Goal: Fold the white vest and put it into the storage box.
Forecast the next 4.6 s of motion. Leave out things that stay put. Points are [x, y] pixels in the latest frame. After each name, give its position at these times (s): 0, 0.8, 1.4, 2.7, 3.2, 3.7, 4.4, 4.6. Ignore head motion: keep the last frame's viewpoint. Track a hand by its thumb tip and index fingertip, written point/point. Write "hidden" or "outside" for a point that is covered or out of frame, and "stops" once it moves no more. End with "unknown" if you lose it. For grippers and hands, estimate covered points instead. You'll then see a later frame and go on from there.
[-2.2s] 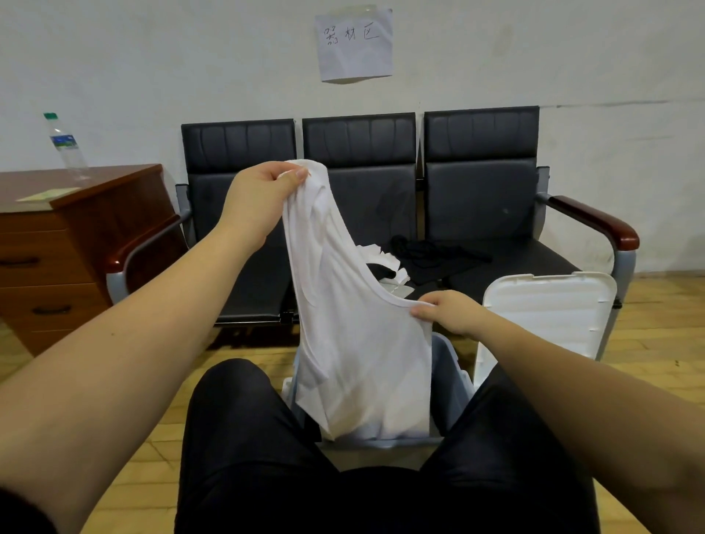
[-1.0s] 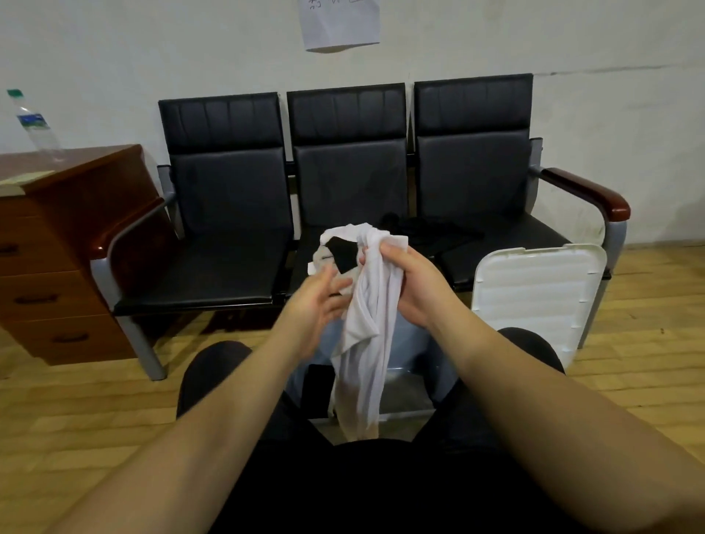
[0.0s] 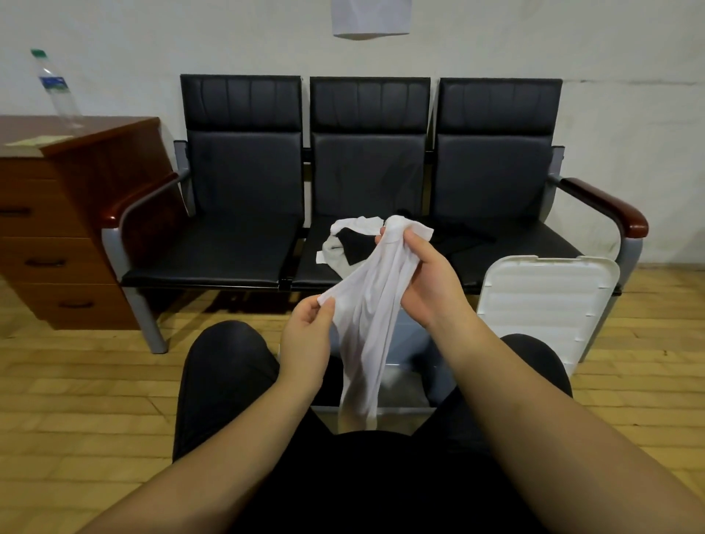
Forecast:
white vest: [369, 314] [378, 307] [373, 286] [373, 270] [382, 251] [374, 270] [380, 292] [378, 295]
left hand: [328, 299]/[337, 308] [256, 169]/[264, 184] [238, 168]/[239, 175] [248, 178]/[248, 177] [234, 150]/[236, 151] [228, 111]/[232, 112] [394, 151]/[411, 148] [391, 160]/[410, 154]
right hand: [403, 233]/[383, 231] [497, 203]/[490, 215] [518, 210]/[515, 222] [523, 210]/[523, 213] [539, 188]/[529, 185] [560, 143]/[555, 149] [389, 172]/[379, 162] [387, 175]/[378, 170]

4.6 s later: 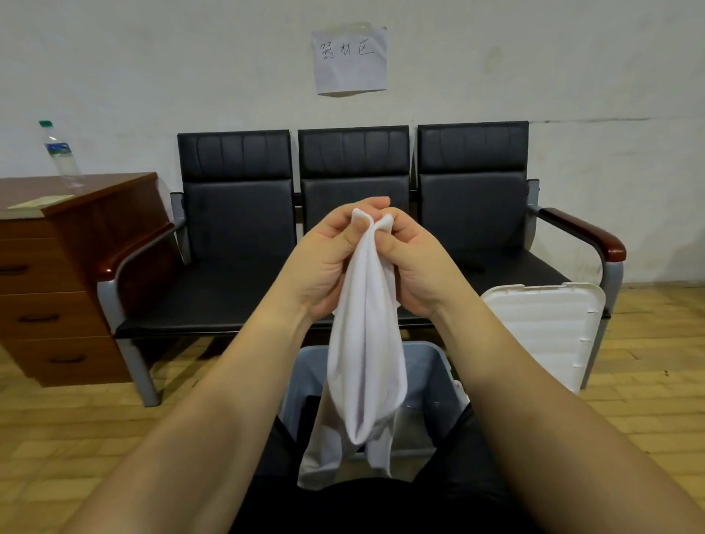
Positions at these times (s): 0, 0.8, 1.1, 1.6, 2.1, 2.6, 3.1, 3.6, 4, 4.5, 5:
white vest: [363, 341] [371, 368] [379, 341] [398, 326] [341, 314] [357, 297] [374, 301] [378, 275] [374, 264] [365, 263] [365, 293]
left hand: [366, 217]/[384, 210] [376, 254]/[380, 252] [362, 309]/[364, 300] [328, 317]/[327, 328] [306, 222]/[301, 224] [308, 231]/[301, 232] [323, 231]/[322, 229] [335, 226]/[335, 228] [338, 218]/[337, 219] [336, 224]/[341, 221] [343, 292]/[350, 287]
right hand: [365, 230]/[356, 225] [369, 266]/[374, 256] [390, 240]/[397, 238] [424, 222]/[430, 223] [421, 250]/[418, 254] [431, 227]/[423, 232] [436, 227]/[429, 227] [433, 218]/[425, 218] [420, 212]/[413, 212] [397, 226]/[392, 224] [402, 292]/[397, 292]

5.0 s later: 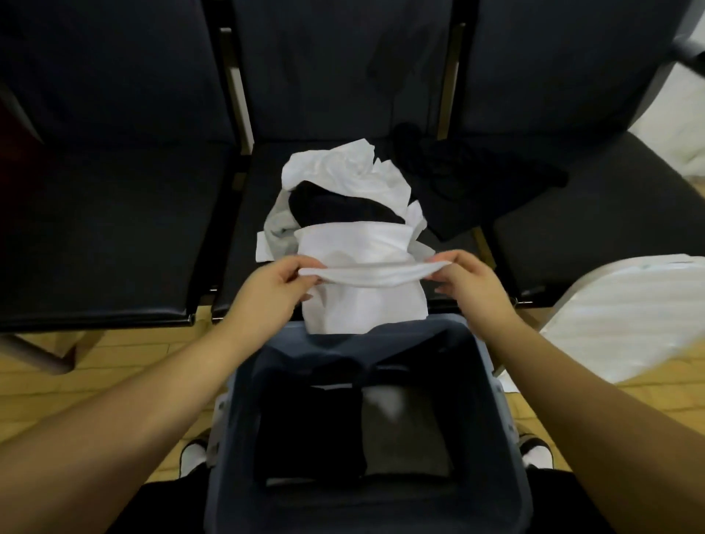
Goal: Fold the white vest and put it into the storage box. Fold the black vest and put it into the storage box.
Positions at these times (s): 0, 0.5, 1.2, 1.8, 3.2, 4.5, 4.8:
white vest: [361, 275] [360, 280] [361, 280] [364, 407] [312, 426] stops
left hand: [312, 277]/[327, 269] [310, 316]/[308, 319] [315, 306]/[317, 305] [291, 414]/[301, 408] [272, 459]/[266, 463] [336, 257]/[328, 238] [323, 228]/[319, 233]
right hand: [438, 271]/[426, 269] [419, 299]/[434, 296] [410, 292]/[413, 295] [426, 397]/[423, 404] [368, 466]/[371, 482] [373, 243]/[371, 221] [376, 218]/[372, 221]

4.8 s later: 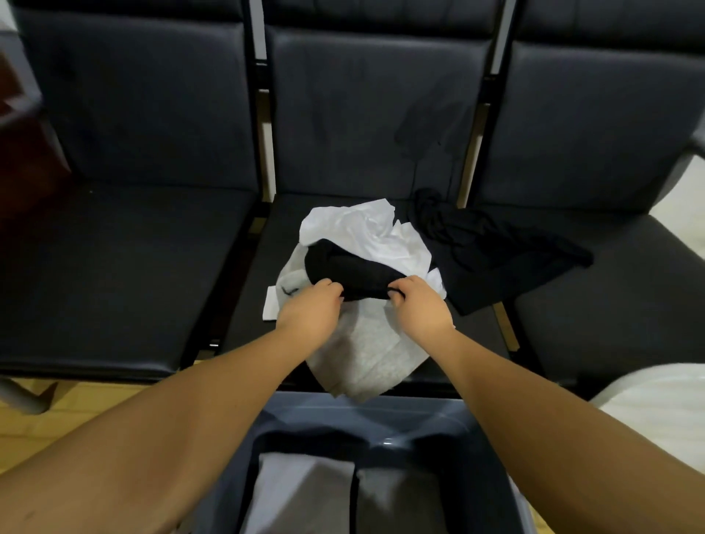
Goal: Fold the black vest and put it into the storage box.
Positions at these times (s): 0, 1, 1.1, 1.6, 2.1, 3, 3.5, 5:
black vest: [352, 272] [407, 178] [393, 232] hidden hidden hidden hidden hidden

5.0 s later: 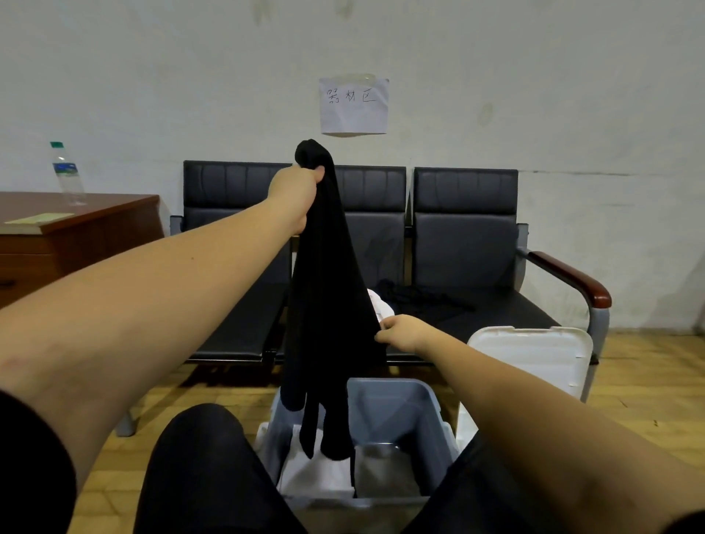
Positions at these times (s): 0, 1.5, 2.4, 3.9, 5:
black vest: [328, 314] [325, 347] [329, 364] [360, 353] [355, 343]
left hand: [324, 167]/[318, 174] [337, 237]/[340, 236] [317, 272]/[320, 272] [305, 194]/[310, 198] [306, 200]/[300, 191]
right hand: [378, 338]/[388, 342] [358, 333]/[356, 332] [375, 257]/[371, 262] [439, 210]/[437, 220] [421, 219]/[432, 197]

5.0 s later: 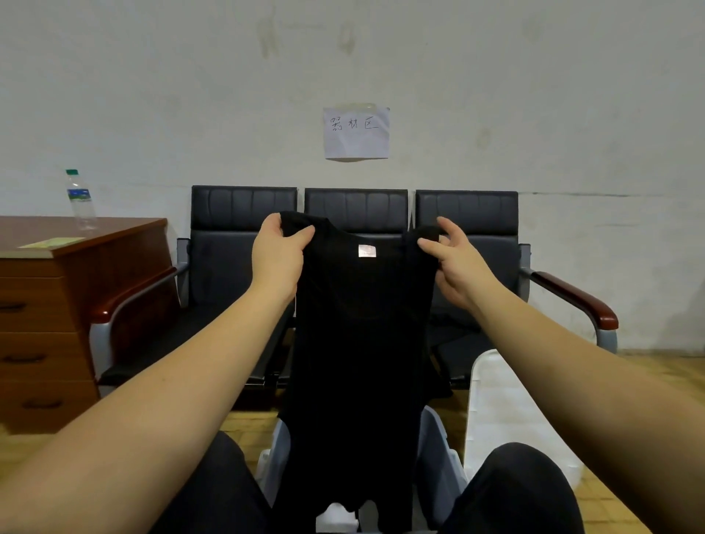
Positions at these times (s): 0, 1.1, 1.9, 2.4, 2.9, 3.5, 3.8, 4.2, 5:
black vest: [358, 369] [351, 360] [355, 389] [344, 388] [343, 423] [355, 423] [356, 443] [369, 408] [350, 409]
left hand: [310, 227]/[304, 219] [320, 207]/[331, 203] [351, 227]/[358, 225] [305, 224]/[310, 221] [304, 246]/[308, 249] [345, 266]/[353, 271] [339, 331]/[355, 344] [349, 398]/[341, 372] [295, 314]/[307, 316]
right hand: [422, 244]/[432, 223] [405, 216]/[405, 218] [360, 355]/[353, 351] [404, 373]/[402, 382] [399, 351]/[381, 342] [357, 367]/[348, 362] [378, 332]/[364, 326] [379, 316]/[363, 311] [414, 305]/[398, 308]

